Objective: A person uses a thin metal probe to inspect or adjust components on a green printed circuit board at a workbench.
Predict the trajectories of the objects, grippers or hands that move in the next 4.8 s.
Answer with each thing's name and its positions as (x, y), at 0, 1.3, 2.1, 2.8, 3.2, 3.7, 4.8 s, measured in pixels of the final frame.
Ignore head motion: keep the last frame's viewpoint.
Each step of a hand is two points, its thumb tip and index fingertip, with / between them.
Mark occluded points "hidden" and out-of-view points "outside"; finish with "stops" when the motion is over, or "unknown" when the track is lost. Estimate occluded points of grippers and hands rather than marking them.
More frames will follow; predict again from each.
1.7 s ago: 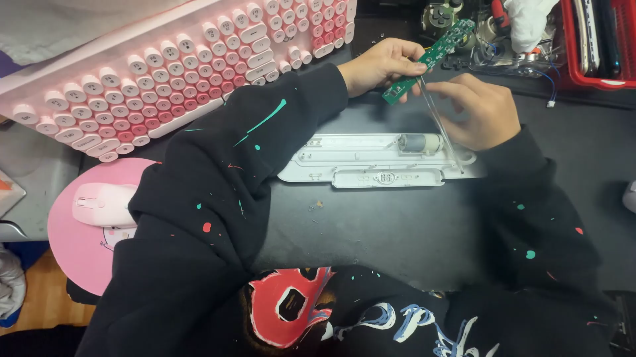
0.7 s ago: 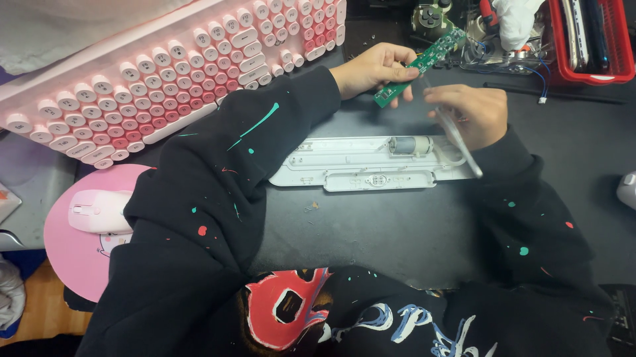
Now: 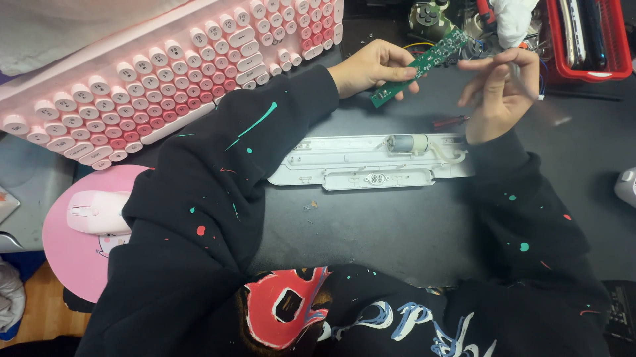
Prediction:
metal tweezers: (532, 93) (477, 95) (472, 101) (468, 109) (467, 110) (470, 110) (465, 116)
left hand: (417, 73)/(416, 80) (419, 65)/(419, 83) (415, 63)/(429, 69) (416, 70)/(434, 70) (416, 73)/(432, 74) (416, 79)/(429, 82) (416, 83)/(414, 90)
right hand: (507, 63)/(497, 64) (432, 83)/(449, 86) (433, 81)/(456, 87) (435, 84)/(457, 97) (430, 85)/(456, 100) (439, 82)/(461, 96) (433, 90)/(455, 105)

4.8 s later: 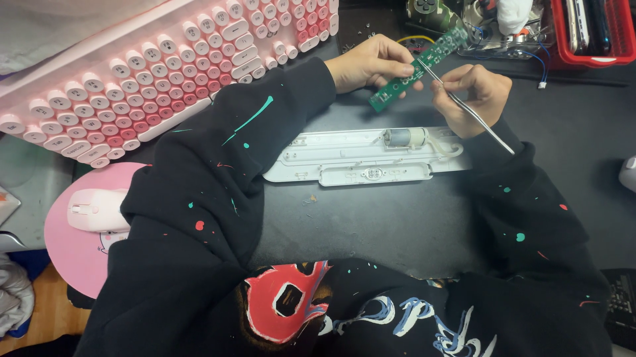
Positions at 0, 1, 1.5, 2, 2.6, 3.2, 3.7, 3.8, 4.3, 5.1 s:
left hand: (414, 73)/(412, 80) (416, 67)/(421, 64) (415, 69)/(415, 64) (416, 66)/(415, 64) (402, 69)/(416, 64) (405, 69)/(421, 62) (407, 69)/(420, 64) (414, 64)/(417, 63) (415, 67)/(414, 63) (410, 67)/(413, 63)
right hand: (432, 80)/(455, 95) (429, 81)/(450, 96) (427, 83)/(448, 92) (429, 84)/(450, 99) (429, 83)/(442, 101) stops

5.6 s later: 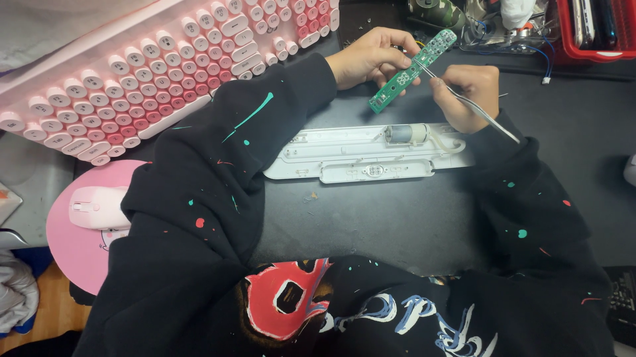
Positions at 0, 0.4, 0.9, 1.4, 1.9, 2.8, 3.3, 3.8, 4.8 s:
metal tweezers: (470, 103) (482, 95) (510, 83) (474, 99) (468, 104) stops
right hand: (434, 77)/(447, 98) (446, 74)/(447, 99) (483, 61)/(480, 91) (444, 74)/(446, 97) (437, 79)/(447, 99) (436, 80)/(452, 100) stops

